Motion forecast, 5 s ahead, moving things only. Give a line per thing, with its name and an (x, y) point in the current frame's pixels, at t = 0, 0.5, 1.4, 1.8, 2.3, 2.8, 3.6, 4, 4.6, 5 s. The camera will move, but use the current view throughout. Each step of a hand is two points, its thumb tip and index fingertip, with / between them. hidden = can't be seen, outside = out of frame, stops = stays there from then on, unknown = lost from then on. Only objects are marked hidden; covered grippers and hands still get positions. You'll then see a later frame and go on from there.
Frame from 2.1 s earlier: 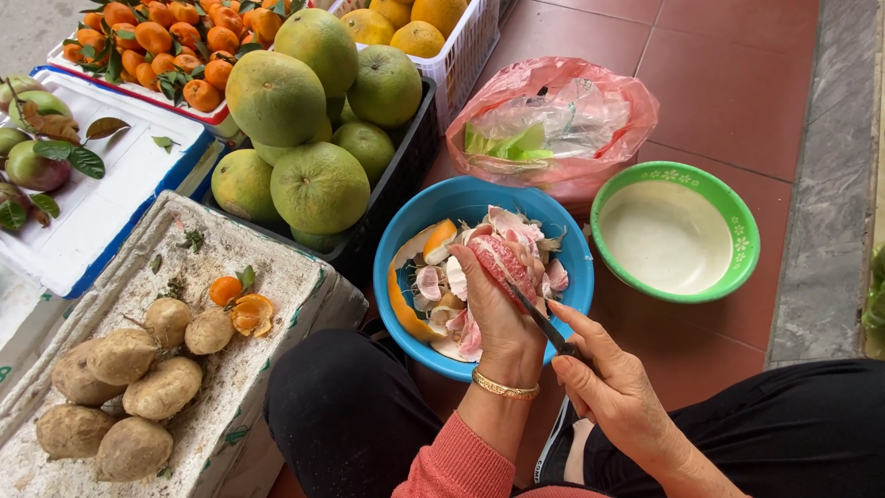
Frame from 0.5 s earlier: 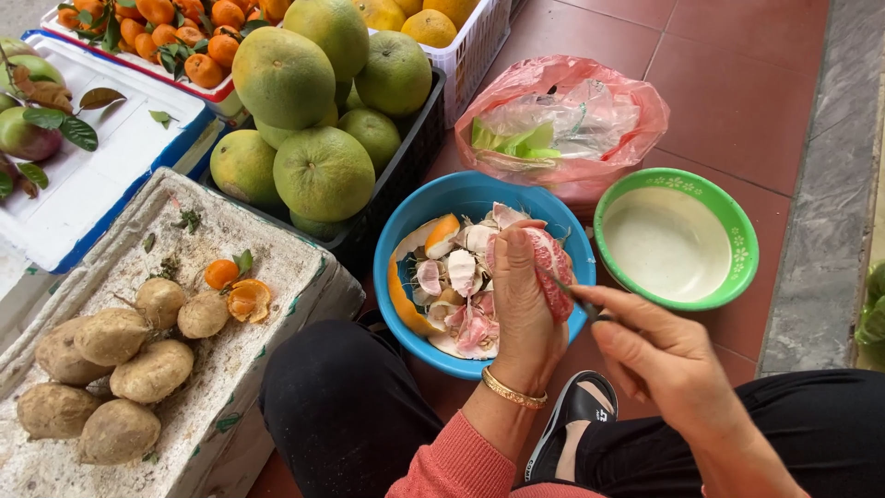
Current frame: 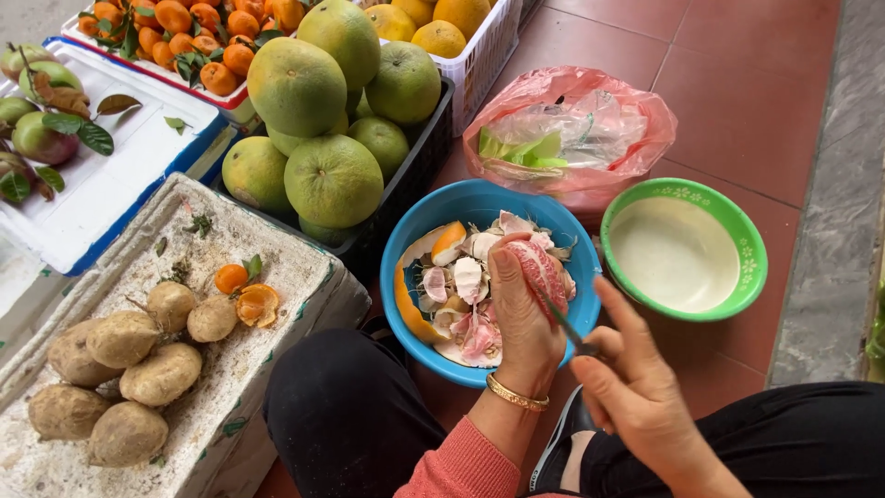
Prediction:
small knife with wooden handle: (573, 335) (568, 327) (598, 322) (685, 298) (679, 299) (613, 333) (613, 323) (652, 312) (614, 318) (668, 274)
pink pomelo segment: (541, 277) (541, 277) (560, 292) (602, 308) (581, 307) (578, 312) (591, 333) (598, 327) (583, 333) (575, 315)
left hand: (493, 256)/(526, 239) (491, 265)/(523, 246) (527, 289)/(542, 263) (586, 301)/(593, 276) (551, 290)/(583, 273) (572, 308)/(581, 279) (597, 321)/(598, 291) (600, 312)/(607, 298) (589, 312)/(595, 293) (578, 299)/(584, 286)
right hand: (582, 369)/(601, 281) (574, 365)/(581, 295) (586, 355)/(587, 298) (685, 333)/(661, 277) (677, 329)/(677, 228) (618, 369)/(593, 302) (628, 362)/(602, 326) (666, 337)/(631, 294) (631, 356)/(598, 303) (659, 308)/(656, 256)

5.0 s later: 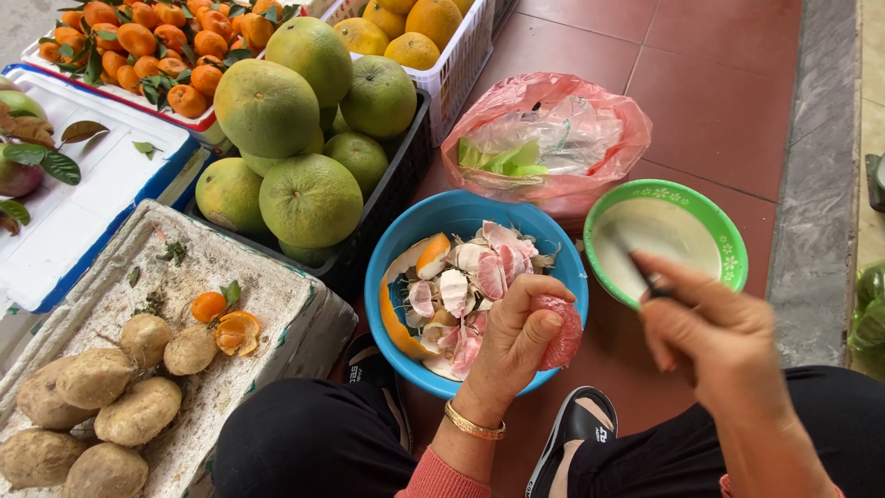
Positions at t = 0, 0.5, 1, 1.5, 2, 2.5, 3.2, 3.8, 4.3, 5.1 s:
small knife with wooden handle: (650, 284) (507, 377) (480, 368) stops
pink pomelo segment: (559, 329) (479, 294) (451, 306) (607, 292) outside outside outside hidden hidden hidden
left hand: (560, 313)/(567, 298) (439, 266)/(475, 261) (416, 274)/(445, 270) (532, 258)/(528, 235) (604, 299)/(596, 264) (532, 277)/(537, 290) (558, 301)/(556, 270) (596, 294)/(585, 262) (410, 289)/(400, 284) (438, 298)/(434, 292)
right hand: (644, 315)/(639, 263) (508, 336)/(512, 332) (513, 318)/(510, 306) (624, 314)/(604, 276) outside outside outside outside unknown

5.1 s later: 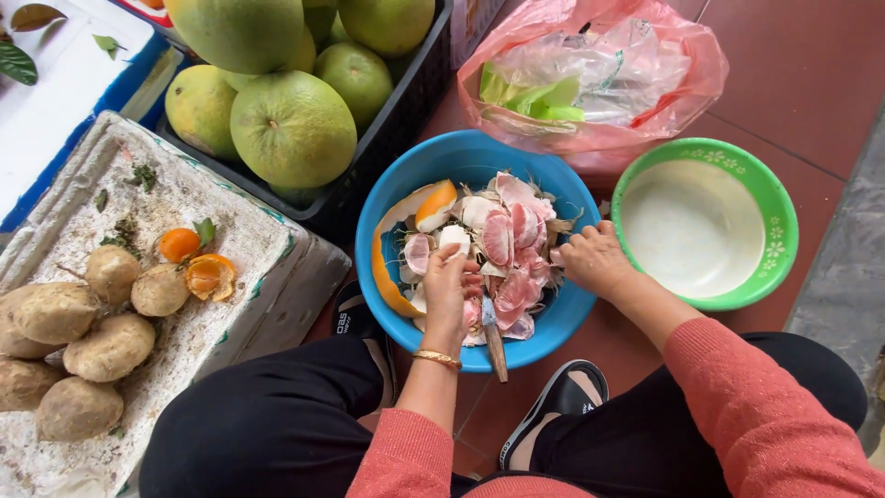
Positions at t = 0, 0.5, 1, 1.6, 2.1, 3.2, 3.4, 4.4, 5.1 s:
small knife with wooden handle: (491, 332) (491, 332) (491, 332) (510, 305) (546, 347) (512, 297) (518, 311) (552, 310) (564, 304)
pink pomelo segment: hidden hidden hidden (459, 254) (477, 261) (492, 268) (489, 268) (509, 290) (518, 290)
left hand: (460, 253)/(456, 244) (487, 262)/(484, 263) (481, 261)/(481, 258) (439, 231)/(447, 241) (447, 223)/(456, 254) (455, 238)/(472, 269) (459, 231)/(475, 260) (498, 232)/(497, 263) (507, 244)/(524, 246)
right hand: (563, 263)/(571, 255) (553, 273)/(560, 266) (547, 290)/(560, 285) (504, 324)/(509, 279) (540, 318)/(524, 266) (518, 309)/(512, 279) (522, 326)/(522, 277) (550, 323)/(561, 259) (566, 328)/(570, 261)

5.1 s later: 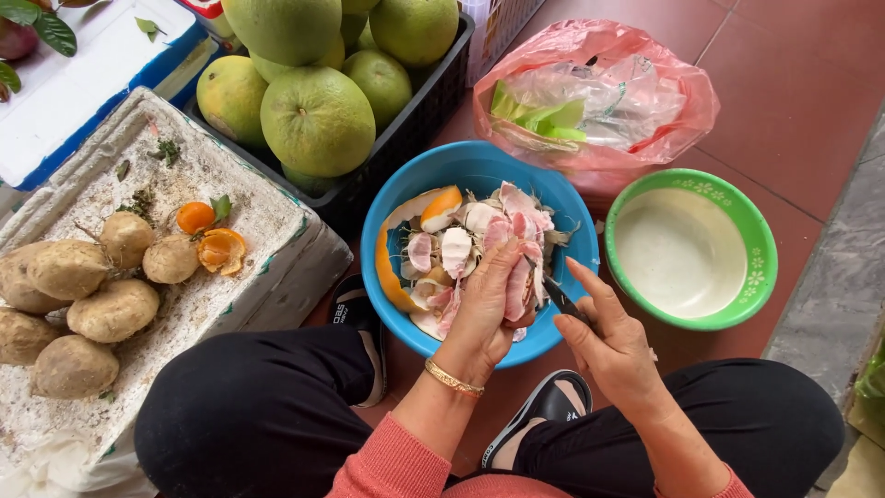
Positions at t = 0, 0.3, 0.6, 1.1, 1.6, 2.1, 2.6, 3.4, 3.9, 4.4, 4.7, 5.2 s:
small knife with wooden handle: (561, 299) (567, 301) (563, 279) (538, 307) (516, 331) stops
pink pomelo segment: (519, 286) (524, 291) (527, 292) (506, 296) (501, 290) (510, 316) (502, 277) (508, 280) (521, 269) (531, 278) (498, 269) (499, 254)
left hand: (512, 243)/(526, 247) (522, 246)/(529, 254) (526, 248)/(529, 258) (505, 256)/(539, 272) (498, 253)/(510, 266) (521, 285)/(541, 287) (492, 242)/(497, 256) (496, 242)/(512, 248) (527, 257)/(523, 231) (523, 265)/(533, 246) (489, 244)/(505, 227) (505, 268)/(494, 234)
right hand: (561, 325)/(568, 263) (558, 320)/(561, 263) (561, 296)/(554, 255) (542, 272)/(530, 262) (551, 246)/(532, 235) (534, 239)/(538, 242) (522, 279)/(518, 267) (528, 276)/(521, 269) (546, 273)/(537, 264) (541, 271)/(536, 269) (533, 287)/(532, 292) (506, 295)/(506, 297)

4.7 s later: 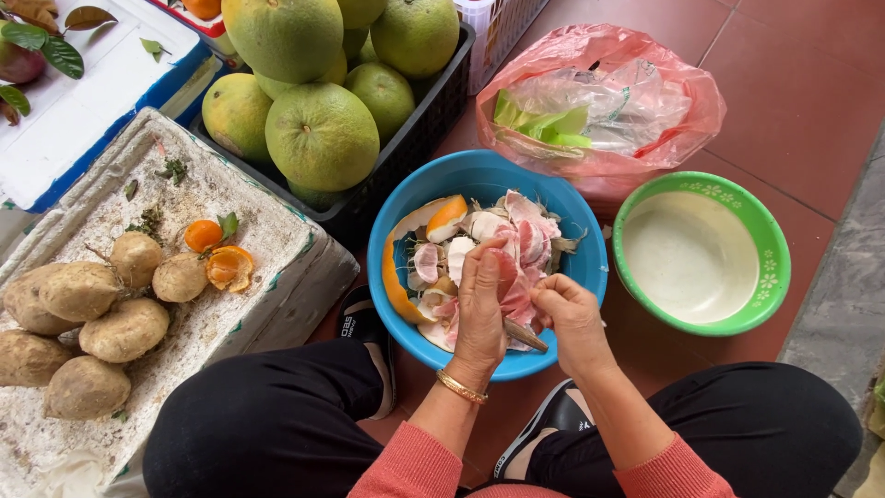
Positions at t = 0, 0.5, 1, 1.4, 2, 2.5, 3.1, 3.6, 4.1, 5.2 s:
pink pomelo segment: (502, 274) (503, 259) (496, 277) (499, 281) (509, 291) (482, 267) (525, 260) (530, 263) (535, 265) (530, 272)
left hand: (492, 249)/(508, 232) (509, 273)/(497, 239) (485, 256)/(486, 233) (483, 251)/(483, 242) (501, 252)/(509, 252) (486, 255)/(469, 239) (519, 262)/(505, 239) (527, 267)/(512, 242) (536, 270)/(517, 247) (556, 288)/(541, 245)
right hand: (538, 291)/(537, 296) (511, 299)/(511, 302) (527, 304)/(521, 297) (514, 290)/(521, 284) (567, 249)/(581, 250) (528, 301)/(531, 259) (557, 255)/(558, 244) (572, 254)/(562, 255) (575, 245)/(569, 249) (561, 277)/(556, 270)

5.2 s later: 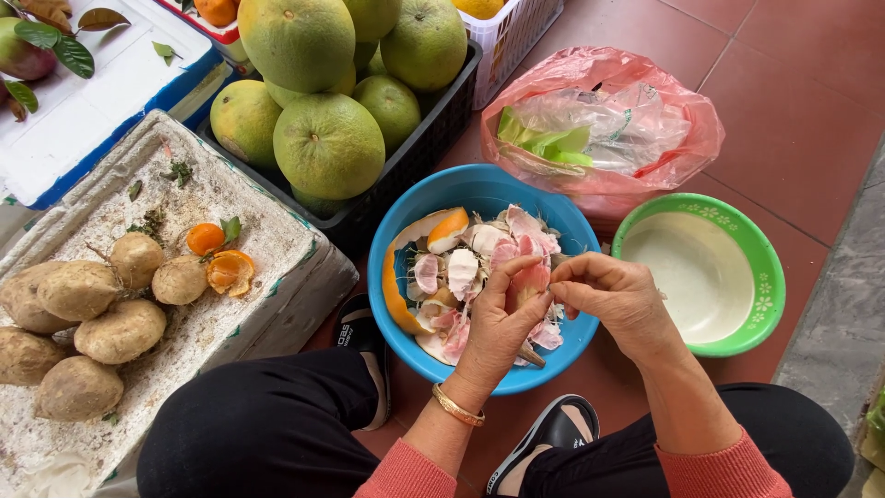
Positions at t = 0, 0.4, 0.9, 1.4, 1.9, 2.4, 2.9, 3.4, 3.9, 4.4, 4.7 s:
pink pomelo segment: (530, 282) (527, 284) (534, 292) (525, 292) (490, 287) (498, 290) (481, 289) (505, 284) (498, 296) (493, 300) (494, 306)
left hand: (556, 299)/(542, 256) (560, 296)/(539, 258) (537, 284)/(546, 264) (528, 279)/(532, 261) (476, 248)/(484, 239) (505, 259)/(496, 252) (467, 252)/(487, 249) (493, 262)/(500, 244) (493, 270)/(498, 261) (490, 265)/(494, 254) (486, 267)/(489, 255)
right hand: (560, 288)/(556, 281) (559, 291)/(555, 284) (558, 292)/(550, 287) (544, 289)/(548, 287) (548, 287)/(536, 291) (521, 301)/(529, 299) (536, 328)/(542, 309) (515, 286)/(518, 280) (520, 295)/(519, 286) (520, 299)/(519, 285) (513, 300)/(513, 289)

